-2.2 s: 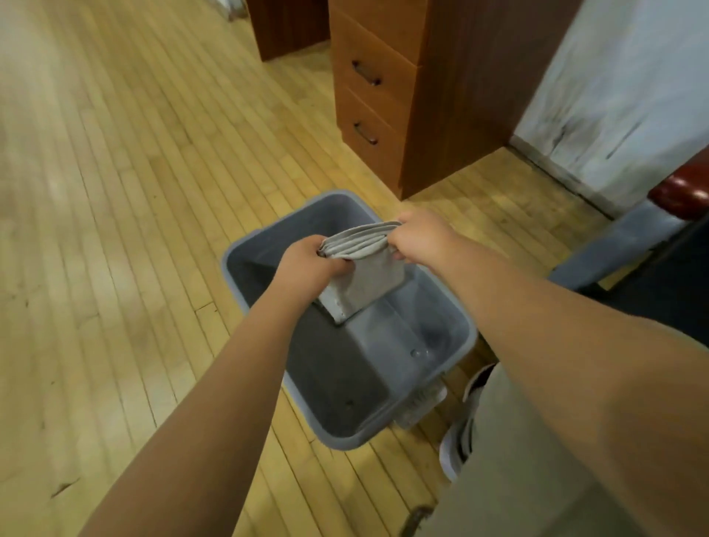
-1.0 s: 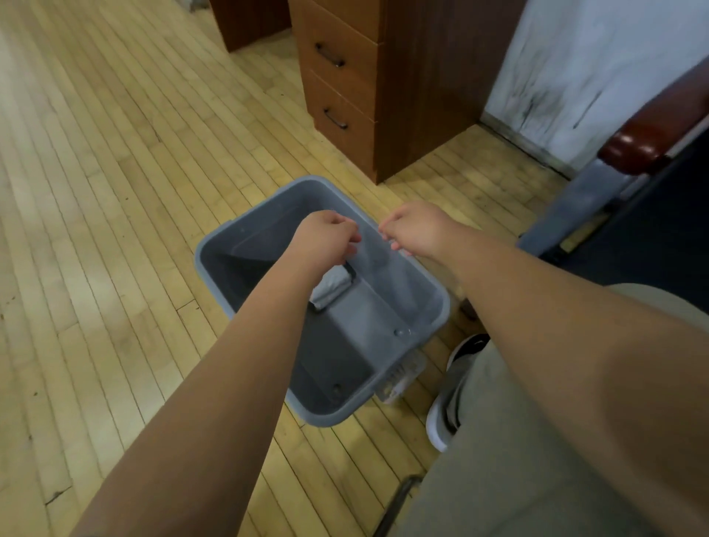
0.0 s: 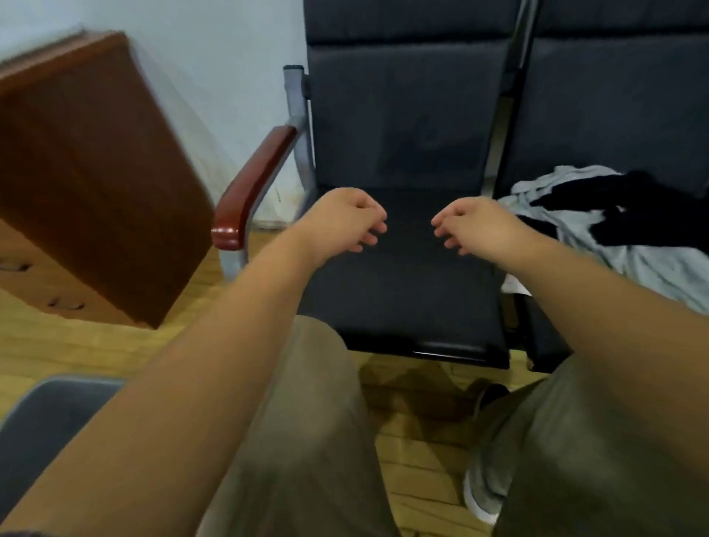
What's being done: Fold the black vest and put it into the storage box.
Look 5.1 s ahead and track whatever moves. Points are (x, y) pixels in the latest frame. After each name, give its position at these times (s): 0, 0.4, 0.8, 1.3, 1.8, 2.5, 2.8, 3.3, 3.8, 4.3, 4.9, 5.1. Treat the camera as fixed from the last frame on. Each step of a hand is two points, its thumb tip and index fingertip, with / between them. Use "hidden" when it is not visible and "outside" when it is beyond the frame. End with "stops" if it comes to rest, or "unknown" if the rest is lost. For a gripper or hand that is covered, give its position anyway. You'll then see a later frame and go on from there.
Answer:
black vest: (637, 208) (637, 208) (689, 207) (686, 211) (681, 199) (539, 216) (462, 219) (422, 238) (421, 245) (434, 245) (426, 254) (426, 253)
left hand: (380, 211)/(385, 218) (498, 234)/(504, 241) (549, 242)/(554, 249) (554, 240)/(558, 247) (547, 233)/(553, 238) (483, 217)/(481, 217) (423, 172)/(432, 159) (386, 205)/(400, 178) (393, 201)/(388, 218) (397, 223)/(407, 225) (403, 198)/(410, 198) (411, 200)/(419, 202)
right hand: (445, 219)/(431, 226) (566, 227)/(557, 239) (627, 232)/(625, 224) (638, 236)/(650, 215) (641, 215)/(654, 225) (556, 186)/(553, 211) (484, 191)/(509, 219) (426, 200)/(421, 203) (472, 167)/(462, 186) (451, 185)/(445, 187) (434, 213)/(434, 197) (419, 218)/(417, 205)

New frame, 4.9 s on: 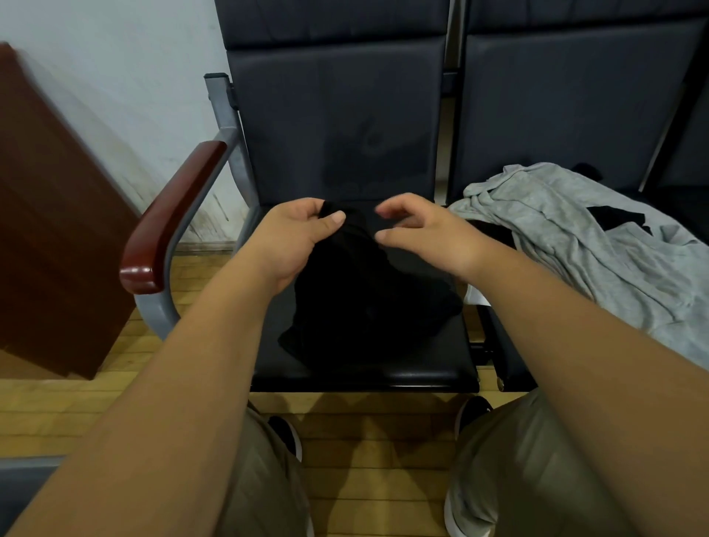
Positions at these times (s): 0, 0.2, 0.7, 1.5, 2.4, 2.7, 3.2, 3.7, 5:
black vest: (360, 297) (357, 298) (356, 293) (356, 289) (337, 276) (364, 293) (353, 288) (336, 268) hidden
left hand: (340, 219)/(349, 218) (349, 221)/(359, 222) (347, 219)/(350, 221) (331, 193)/(338, 201) (226, 198)/(234, 192) (342, 208)/(344, 215) (317, 203)/(324, 200) (229, 184)/(244, 186) unknown
right hand: (376, 234)/(377, 214) (359, 241)/(358, 225) (364, 212)/(353, 231) (362, 231)/(363, 231) (394, 231)/(409, 251) (366, 216)/(383, 241) (375, 256)/(375, 253) (424, 220)/(427, 233) unknown

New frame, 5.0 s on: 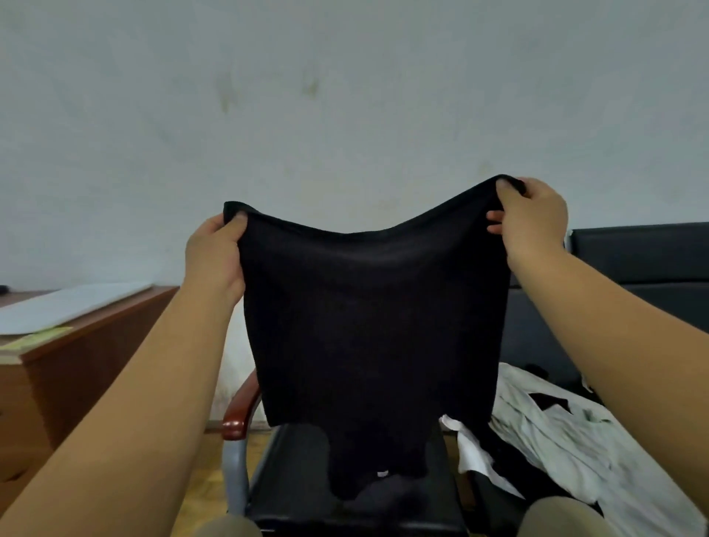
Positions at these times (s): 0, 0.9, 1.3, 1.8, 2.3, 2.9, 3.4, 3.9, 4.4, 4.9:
black vest: (374, 338) (357, 441) (366, 443) (369, 471) (371, 477) (369, 465) (369, 465) (364, 465) stops
left hand: (246, 218)/(249, 216) (257, 337)/(257, 339) (283, 353)/(282, 359) (296, 376)/(294, 377) (299, 391)/(297, 387) (310, 409)/(305, 414) (286, 484)/(278, 495) (268, 497)/(257, 496) (289, 486)/(282, 496) outside
right hand: (507, 182)/(498, 184) (439, 322)/(452, 319) (429, 345)/(436, 346) (425, 369)/(426, 373) (423, 381)/(426, 387) (423, 403)/(430, 407) (446, 483)/(454, 486) (449, 496)/(455, 497) (433, 482)/(441, 488) outside

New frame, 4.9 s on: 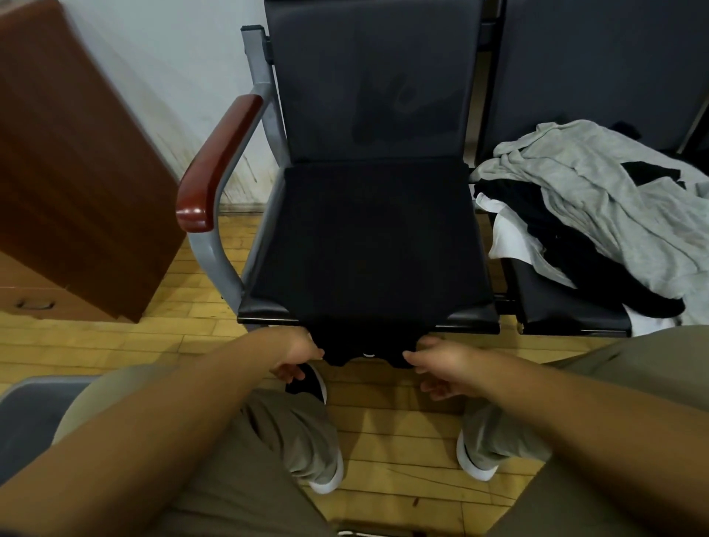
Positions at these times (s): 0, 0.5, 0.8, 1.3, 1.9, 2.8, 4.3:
black vest: (371, 255) (372, 260) (374, 264) (374, 269) (377, 226) (384, 212) (378, 208)
left hand: (324, 350)/(310, 345) (326, 369)/(327, 358) (332, 389)/(336, 374) (324, 343)/(331, 335) (330, 190)/(328, 196) (330, 166)/(332, 173) (284, 224)/(298, 211)
right hand: (404, 354)/(416, 343) (406, 377)/(411, 371) (407, 386)/(408, 373) (425, 335)/(424, 338) (413, 184)/(409, 192) (423, 176)/(418, 187) (471, 229)/(467, 221)

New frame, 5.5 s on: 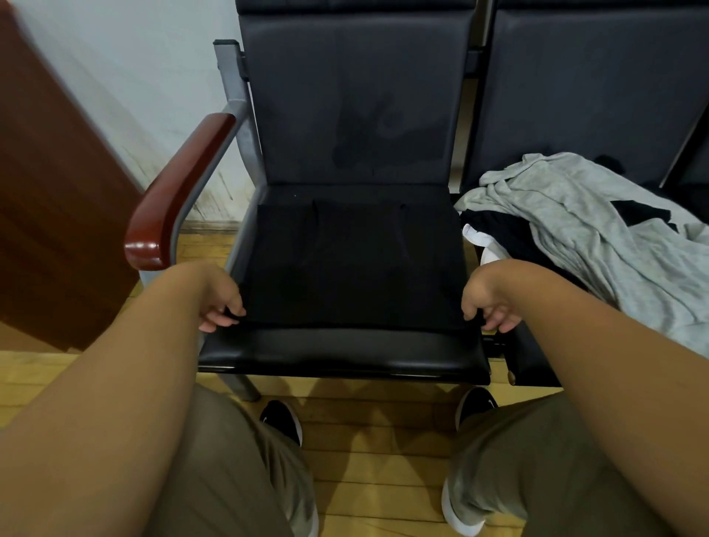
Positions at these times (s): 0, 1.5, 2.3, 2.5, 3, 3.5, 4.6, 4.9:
black vest: (354, 268) (325, 295) (352, 277) (391, 282) (400, 277) (400, 277) (391, 274) (386, 260)
left hand: (237, 318)/(234, 315) (250, 323)/(239, 326) (307, 294)/(289, 299) (354, 291)/(334, 306) (370, 309)/(361, 311) (398, 319)/(403, 311) (464, 320)/(470, 310) (423, 307)/(446, 290)
right hand: (471, 318)/(475, 308) (243, 246)/(242, 247) (313, 192)/(299, 189) (353, 194)/(347, 194) (365, 226)/(366, 230) (427, 218)/(419, 221) (453, 231)/(448, 225) (437, 210)/(433, 205)

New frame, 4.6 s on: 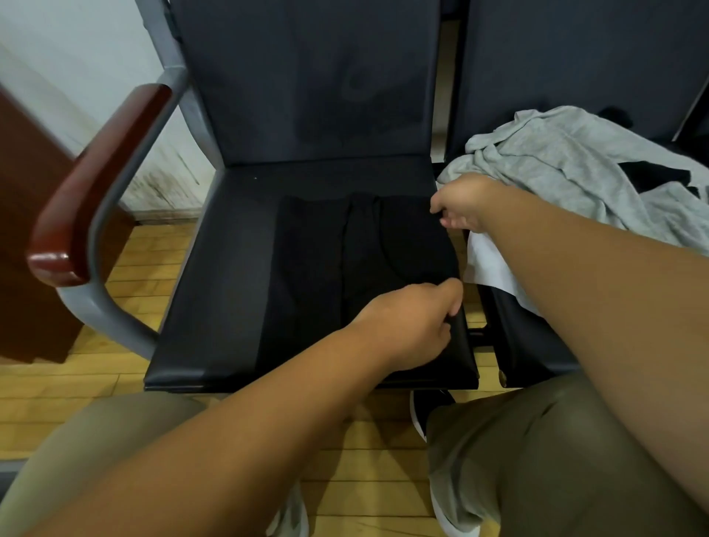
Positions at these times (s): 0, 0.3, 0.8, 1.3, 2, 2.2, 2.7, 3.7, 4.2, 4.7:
black vest: (357, 271) (346, 257) (311, 280) (302, 288) (302, 288) (302, 288) (304, 290) (305, 298) (318, 303) (326, 298)
left hand: (445, 322)/(451, 310) (392, 312)/(420, 289) (303, 347)/(309, 348) (285, 344)/(267, 340) (295, 369)/(304, 355) (295, 351)/(301, 342) (288, 369)/(297, 355) (287, 344)/(296, 339) (285, 265)/(290, 254) (301, 268)/(290, 248)
right hand: (434, 211)/(428, 203) (412, 187)/(408, 182) (314, 182)/(303, 169) (305, 212)/(299, 209) (336, 360)/(334, 334) (321, 370)/(325, 326) (331, 359)/(320, 346) (329, 334)/(327, 340) (338, 258)/(336, 254) (339, 261)/(337, 254)

